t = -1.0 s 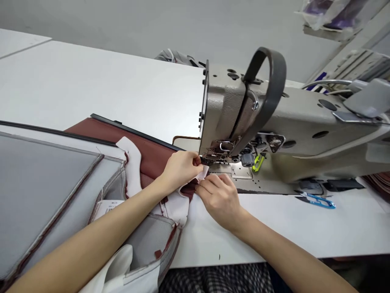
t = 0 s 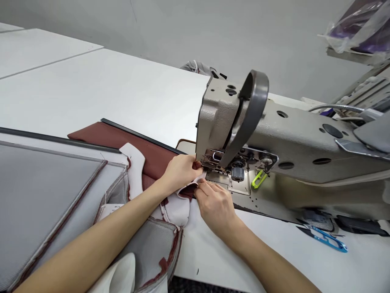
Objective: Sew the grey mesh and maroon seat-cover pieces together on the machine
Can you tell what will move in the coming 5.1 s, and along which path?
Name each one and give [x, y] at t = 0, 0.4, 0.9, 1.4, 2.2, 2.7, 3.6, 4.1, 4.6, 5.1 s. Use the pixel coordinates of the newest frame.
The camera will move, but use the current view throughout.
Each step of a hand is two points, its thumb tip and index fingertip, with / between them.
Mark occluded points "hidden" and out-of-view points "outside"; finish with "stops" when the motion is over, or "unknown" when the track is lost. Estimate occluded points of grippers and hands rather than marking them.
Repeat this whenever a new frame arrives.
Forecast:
grey mesh and maroon seat cover: [101, 189] [97, 195] [95, 197] [108, 195] [110, 198] [116, 193] [120, 195] [116, 197] [117, 157] [137, 161]
left hand: [201, 169]/[197, 171] [192, 188]/[194, 181] [188, 183]/[195, 184] [193, 182]/[191, 188] [194, 180]/[195, 184] [196, 181]/[198, 182] [202, 179]/[203, 186] unknown
right hand: [200, 188]/[200, 199] [199, 189]/[197, 195] [185, 209]/[183, 212] [190, 212]/[187, 212] [203, 195]/[197, 196] [205, 197]/[197, 189] [214, 193]/[201, 192] [210, 201]/[214, 211] [203, 202]/[205, 208] [204, 201]/[204, 207]

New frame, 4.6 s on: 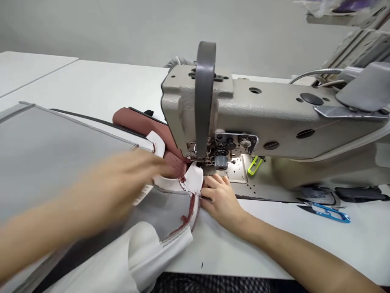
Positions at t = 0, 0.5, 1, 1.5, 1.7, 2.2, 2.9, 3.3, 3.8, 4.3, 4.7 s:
grey mesh and maroon seat cover: [101, 167] [122, 168] [120, 169] [112, 163] [117, 161] [113, 178] [122, 168] [120, 167] [109, 165] [99, 162] [101, 167]
right hand: [199, 198]/[203, 204] [200, 197]/[201, 203] [203, 192]/[199, 197] [205, 182]/[198, 183] [202, 185]/[196, 184] [201, 187]/[201, 186] [199, 188]/[197, 185] [198, 184]/[203, 188] [207, 183]/[207, 194] [202, 185]/[199, 192] [205, 190]/[199, 196]

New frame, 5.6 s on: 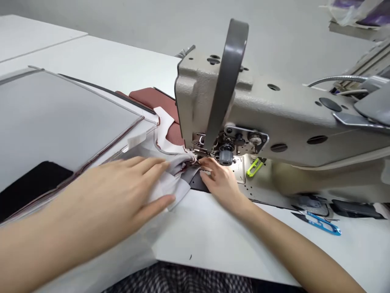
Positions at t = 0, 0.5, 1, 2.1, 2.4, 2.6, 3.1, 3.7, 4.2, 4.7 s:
grey mesh and maroon seat cover: [101, 146] [79, 154] [83, 163] [114, 138] [110, 138] [109, 138] [117, 120] [107, 126] [106, 129] [114, 126]
left hand: [178, 190]/[178, 165] [174, 168]/[172, 162] [180, 196]/[176, 196] [177, 177]/[190, 172] [177, 180]/[192, 172] [176, 177]/[192, 170] [177, 160]/[193, 162] [190, 171]/[187, 169] [182, 177]/[185, 175] [186, 171]/[193, 166]
right hand: [204, 174]/[200, 165] [201, 164]/[196, 164] [205, 170]/[196, 168] [207, 177]/[198, 170] [206, 176]/[197, 169] [207, 175]/[197, 168] [207, 173]/[203, 171] [202, 168]/[195, 162] [205, 175]/[195, 170] [207, 178]/[196, 170]

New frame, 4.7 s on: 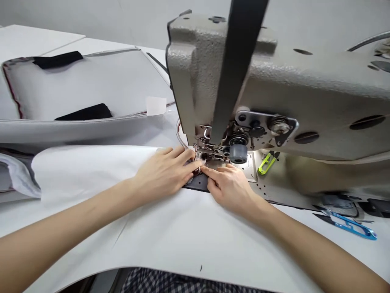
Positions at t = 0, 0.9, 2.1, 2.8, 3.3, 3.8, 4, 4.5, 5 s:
grey mesh and maroon seat cover: [107, 124] [110, 118] [107, 120] [90, 124] [63, 114] [32, 112] [31, 113] outside outside
left hand: [190, 170]/[198, 165] [187, 158]/[196, 160] [195, 157]/[194, 162] [195, 166]/[191, 156] [146, 136]/[143, 139] [119, 137]/[117, 140] [119, 135]/[118, 140] outside unknown
right hand: [214, 177]/[201, 169] [211, 170]/[202, 166] [210, 172]/[203, 167] [210, 172]/[200, 169] [213, 174]/[204, 172] [211, 176]/[203, 174] [211, 176]/[204, 174] [202, 187]/[197, 181] [62, 269]/[9, 285]

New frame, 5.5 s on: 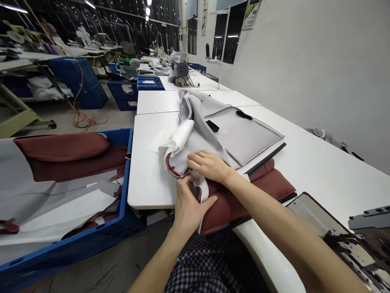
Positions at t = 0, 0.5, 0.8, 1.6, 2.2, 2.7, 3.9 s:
grey mesh and maroon seat cover: [222, 159] [219, 156] [219, 162] [223, 166] [214, 184] [212, 189] [207, 167]
left hand: [209, 194]/[190, 179] [192, 178]/[193, 181] [194, 164]/[186, 163] [173, 176]/[191, 173] [171, 188]/[183, 175] [165, 178]/[170, 173] [161, 171]/[164, 151]
right hand: [191, 164]/[191, 166] [193, 143]/[194, 150] [190, 136]/[188, 143] [197, 135]/[191, 136] [195, 140]/[205, 133] [227, 193]/[215, 180] [227, 126]/[238, 128]

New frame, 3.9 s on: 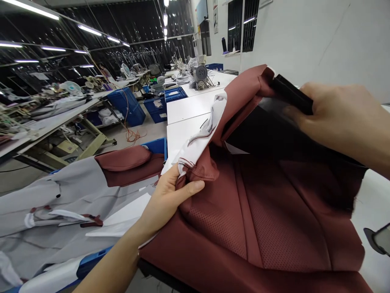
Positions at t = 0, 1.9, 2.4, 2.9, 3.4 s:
grey mesh and maroon seat cover: [256, 171] [259, 172] [279, 168] [262, 169] [263, 168]
left hand: [206, 180]/[205, 156] [188, 159]/[196, 154] [234, 195]/[227, 171] [227, 190]/[225, 172] [235, 185]/[229, 164]

